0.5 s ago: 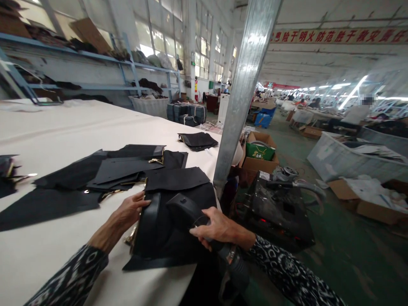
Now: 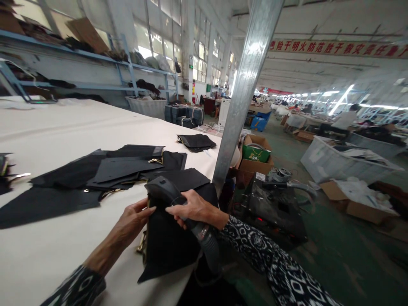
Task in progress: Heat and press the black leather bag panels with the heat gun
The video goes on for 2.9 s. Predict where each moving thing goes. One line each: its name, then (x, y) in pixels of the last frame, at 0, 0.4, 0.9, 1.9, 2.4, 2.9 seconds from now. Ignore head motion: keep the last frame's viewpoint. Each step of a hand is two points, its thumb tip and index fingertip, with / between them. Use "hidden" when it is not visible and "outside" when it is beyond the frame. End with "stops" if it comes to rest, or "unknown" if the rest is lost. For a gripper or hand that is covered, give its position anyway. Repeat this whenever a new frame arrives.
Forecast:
black heat gun with hose: (169, 193) (182, 190) (177, 202) (194, 203) (176, 210) (192, 200)
black bag panel with flap and gold zipper: (173, 225) (167, 226) (167, 230) (173, 236) (176, 243) (175, 243)
left hand: (160, 213)/(161, 199) (156, 209)/(155, 195) (160, 212)/(160, 195) (155, 216)/(151, 211) (160, 223)/(160, 210) (160, 200)/(157, 198)
right hand: (163, 214)/(175, 214) (181, 209)/(191, 212) (180, 231)/(190, 227) (198, 226)/(206, 227) (175, 235)/(184, 230) (194, 222)/(204, 224)

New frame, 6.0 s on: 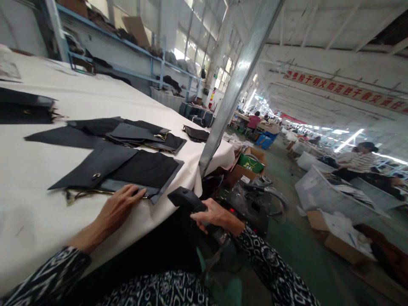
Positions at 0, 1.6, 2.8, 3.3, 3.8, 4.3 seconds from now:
black heat gun with hose: (189, 201) (187, 160) (142, 169) (116, 171) (142, 176) (147, 172)
black bag panel with flap and gold zipper: (121, 173) (122, 172) hidden (132, 166) (143, 169) (139, 171)
left hand: (134, 196)/(145, 191) (128, 208)/(142, 197) unknown
right hand: (190, 219)/(198, 222) (184, 168)/(188, 173) (140, 184)/(151, 186) (116, 187)/(129, 188) (146, 189)/(157, 192) (152, 190)/(161, 192)

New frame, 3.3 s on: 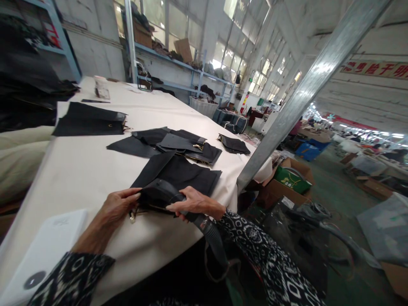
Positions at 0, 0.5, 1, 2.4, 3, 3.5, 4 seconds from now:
black heat gun with hose: (164, 192) (186, 198) (191, 195) (182, 174) (182, 174) (195, 159) (201, 161)
black bag panel with flap and gold zipper: (175, 180) (184, 184) (181, 186) (173, 191) (172, 190) (175, 189) (179, 190)
left hand: (143, 194)/(142, 191) (148, 195)/(149, 191) (158, 202)/(164, 196) (163, 214)/(169, 205) stops
right hand: (164, 212)/(174, 211) (190, 215)/(198, 218) (195, 220)/(203, 221) (178, 185)/(189, 186) (180, 185)/(190, 187) (191, 167)/(197, 169) (197, 169)/(203, 172)

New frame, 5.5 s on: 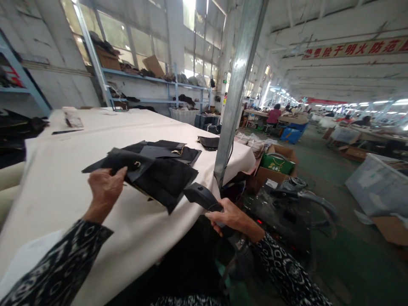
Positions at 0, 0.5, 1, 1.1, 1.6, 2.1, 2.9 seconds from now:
black heat gun with hose: (203, 197) (211, 209) (186, 207) (182, 207) (199, 179) (202, 172) (223, 190)
right hand: (205, 216)/(211, 220) (214, 229)/(220, 232) (189, 227)/(197, 228) (184, 226)/(193, 228) (198, 191)/(204, 196) (201, 178)/(206, 184) (221, 201)/(229, 212)

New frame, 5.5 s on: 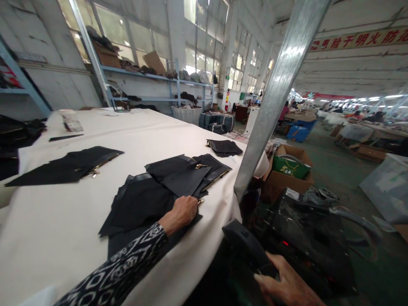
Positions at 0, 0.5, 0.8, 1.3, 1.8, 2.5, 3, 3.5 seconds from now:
black heat gun with hose: (246, 243) (236, 234) (232, 236) (191, 237) (154, 269) (205, 242) (219, 246) (206, 243)
black bag panel with flap and gold zipper: (142, 202) (148, 201) (145, 204) (172, 248) (170, 270) (168, 248) (170, 251) (167, 258)
stack of black bag panels: (134, 234) (133, 301) stops
left hand: (197, 207)/(192, 204) (134, 186)/(124, 189) (133, 182)/(131, 182) (145, 244)/(138, 230) (155, 273)/(146, 256) (132, 234)/(130, 226) (152, 206)/(157, 206) (131, 220)/(123, 228)
right hand: (255, 274)/(253, 272) (243, 273)/(242, 264) (239, 263)/(238, 260) (201, 278)/(210, 271) outside/(172, 302) (210, 283)/(220, 277) (230, 292)/(235, 288) (215, 292)/(226, 289)

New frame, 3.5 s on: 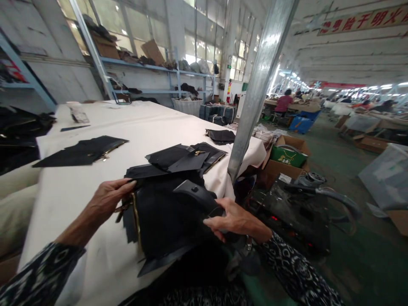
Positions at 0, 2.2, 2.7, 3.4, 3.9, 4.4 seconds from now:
black heat gun with hose: (197, 196) (237, 190) (231, 206) (214, 204) (210, 202) (219, 196)
black bag panel with flap and gold zipper: (169, 214) (156, 117) (165, 181) (165, 179) (166, 181) (165, 183)
left hand: (140, 185)/(134, 191) (145, 128)/(148, 135) (178, 227)/(184, 222) (181, 202)/(180, 210) (181, 208)/(180, 213) (179, 210)/(179, 215)
right hand: (202, 223)/(211, 225) (238, 209)/(241, 216) (238, 231)/(240, 231) (216, 222)/(224, 224) (214, 219)/(221, 221) (221, 210)/(228, 216)

